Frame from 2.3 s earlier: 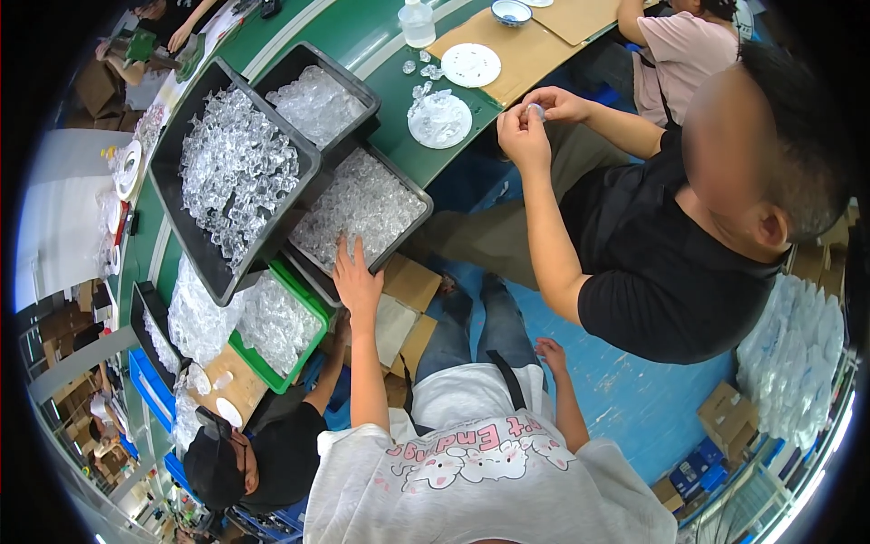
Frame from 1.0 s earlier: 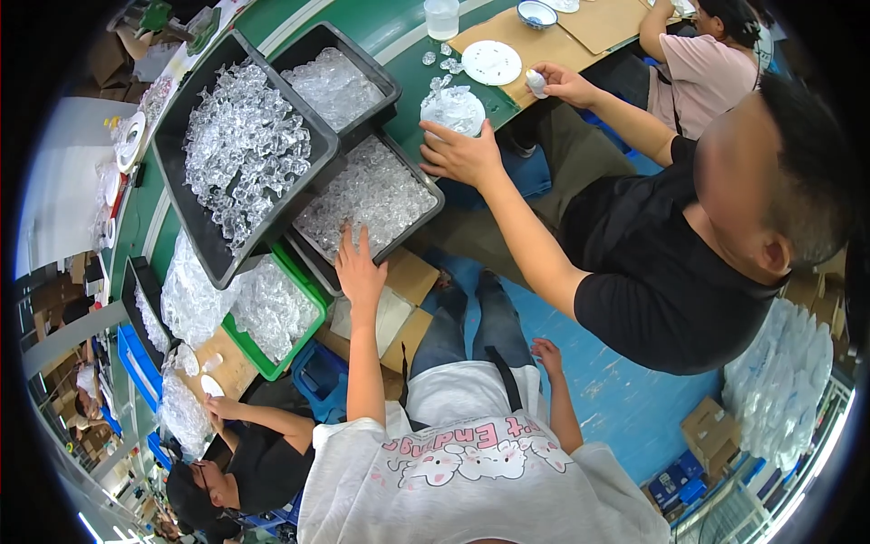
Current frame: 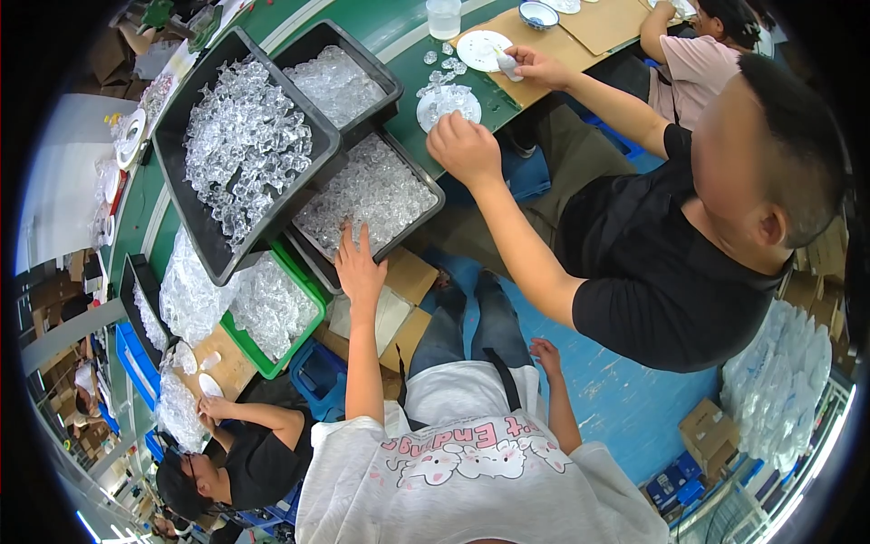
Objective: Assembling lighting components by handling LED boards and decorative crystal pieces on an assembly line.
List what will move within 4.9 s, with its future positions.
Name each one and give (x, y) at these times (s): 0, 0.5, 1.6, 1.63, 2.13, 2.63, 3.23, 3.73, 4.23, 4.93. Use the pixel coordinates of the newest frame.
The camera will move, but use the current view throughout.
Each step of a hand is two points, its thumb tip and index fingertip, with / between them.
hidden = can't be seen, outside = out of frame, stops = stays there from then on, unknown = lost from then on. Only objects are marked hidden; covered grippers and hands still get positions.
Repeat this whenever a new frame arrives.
right hand: (536, 344)/(531, 339) (536, 345)/(531, 340) (538, 356)/(534, 351) (538, 356)/(535, 351) (546, 347)/(543, 342) (557, 338)/(554, 333) stops

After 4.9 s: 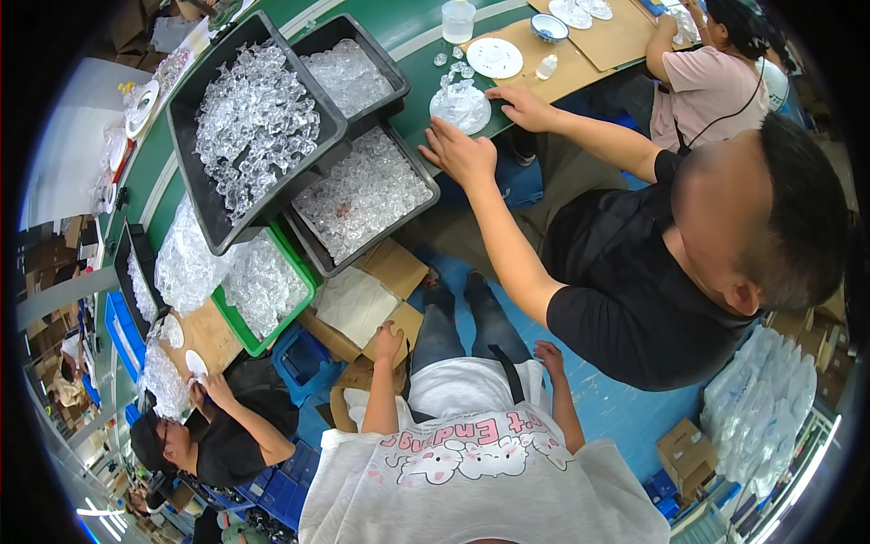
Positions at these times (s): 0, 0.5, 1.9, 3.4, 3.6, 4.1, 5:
left hand: (400, 331)/(392, 321) (401, 331)/(392, 321) (456, 269)/(451, 248) (413, 319)/(406, 307) stops

